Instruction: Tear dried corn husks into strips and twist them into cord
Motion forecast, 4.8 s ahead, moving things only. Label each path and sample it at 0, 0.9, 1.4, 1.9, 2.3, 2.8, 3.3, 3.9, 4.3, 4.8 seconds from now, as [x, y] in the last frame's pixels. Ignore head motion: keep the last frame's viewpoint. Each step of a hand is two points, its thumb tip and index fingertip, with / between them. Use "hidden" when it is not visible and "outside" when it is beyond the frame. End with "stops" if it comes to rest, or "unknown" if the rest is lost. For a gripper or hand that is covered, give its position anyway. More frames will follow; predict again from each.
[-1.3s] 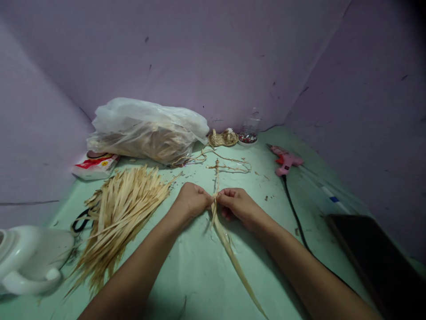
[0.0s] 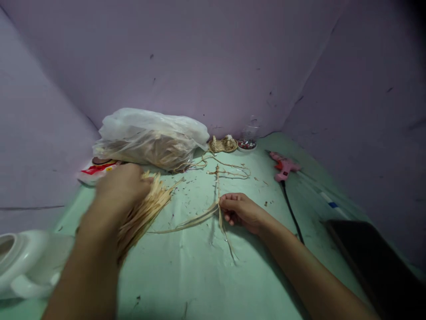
right hand: [218, 205]/[220, 207] [217, 206]/[219, 207] [218, 205]/[220, 207] [216, 207]/[218, 210] [217, 206]/[218, 210] [222, 206]/[219, 210] [226, 213]/[223, 215] [226, 221]/[220, 222] [258, 255]/[262, 265] [218, 210]/[220, 216]

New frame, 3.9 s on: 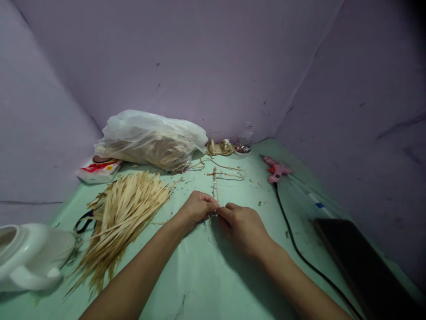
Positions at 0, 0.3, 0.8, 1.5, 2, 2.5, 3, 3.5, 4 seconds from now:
left hand: [217, 208]/[218, 210] [217, 208]/[218, 210] [217, 208]/[217, 210] [212, 209]/[212, 213] [211, 212]/[210, 215] unknown
right hand: [223, 218]/[217, 219] [251, 247]/[255, 256] [215, 207]/[217, 213] [216, 206]/[219, 209] [216, 208]/[218, 210] [216, 208]/[219, 209] [217, 206]/[219, 210] [223, 209]/[218, 211] [220, 223]/[216, 224]

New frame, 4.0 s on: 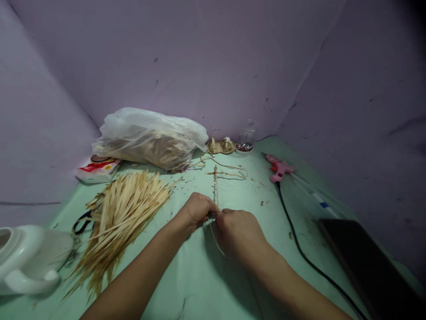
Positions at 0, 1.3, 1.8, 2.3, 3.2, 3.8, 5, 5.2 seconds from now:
left hand: [216, 212]/[217, 212] [215, 213]/[212, 218] [183, 215]/[182, 220] [201, 198]/[206, 196] [226, 230]/[226, 233] [218, 213]/[216, 215] stops
right hand: [221, 224]/[217, 225] [220, 210]/[223, 212] [219, 209]/[222, 211] [219, 209]/[222, 211] [219, 210]/[220, 214] [219, 210]/[220, 215] [231, 241]/[230, 248] [225, 206]/[220, 204]

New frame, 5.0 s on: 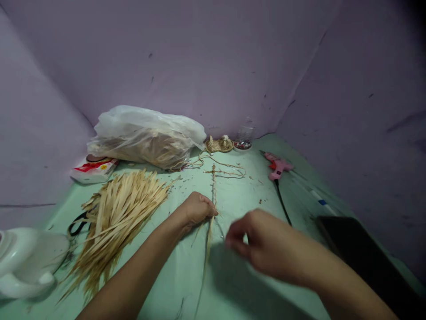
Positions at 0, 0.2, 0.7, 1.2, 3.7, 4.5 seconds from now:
left hand: [217, 215]/[216, 216] [216, 215]/[216, 215] [211, 215]/[212, 220] [220, 234]/[223, 236] unknown
right hand: [228, 240]/[227, 248] [222, 205]/[218, 203] [219, 213]/[220, 213] [219, 213]/[219, 212] [203, 192]/[202, 195] [215, 209]/[217, 211]

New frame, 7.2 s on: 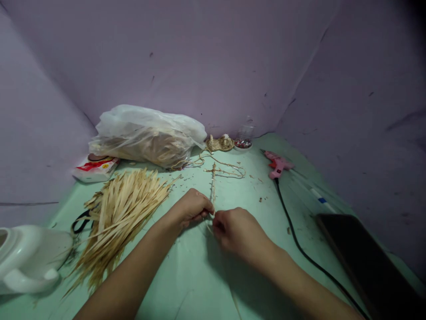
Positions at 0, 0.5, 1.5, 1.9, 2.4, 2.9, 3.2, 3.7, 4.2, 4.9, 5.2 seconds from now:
right hand: [219, 228]/[216, 232] [220, 239]/[215, 242] [217, 212]/[218, 214] [218, 214]/[221, 216] [219, 214]/[221, 217] [218, 214]/[219, 217] [221, 216]/[221, 217] [218, 215]/[224, 219] [216, 216]/[219, 220] stops

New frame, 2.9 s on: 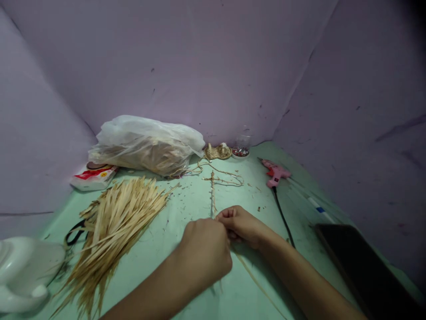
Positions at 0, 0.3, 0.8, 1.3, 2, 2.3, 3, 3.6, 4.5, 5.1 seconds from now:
dried corn husk strip: hidden hidden hidden hidden hidden [149, 225] [181, 248] [181, 262] [186, 273] [230, 285]
left hand: [224, 240]/[221, 243] [212, 224]/[208, 233] [201, 228]/[206, 232] [133, 205]/[137, 207] [151, 201]/[154, 201] [175, 201]/[177, 202] [207, 227]/[202, 231] [212, 227]/[212, 230] [208, 228]/[209, 230] [216, 232]/[215, 235]

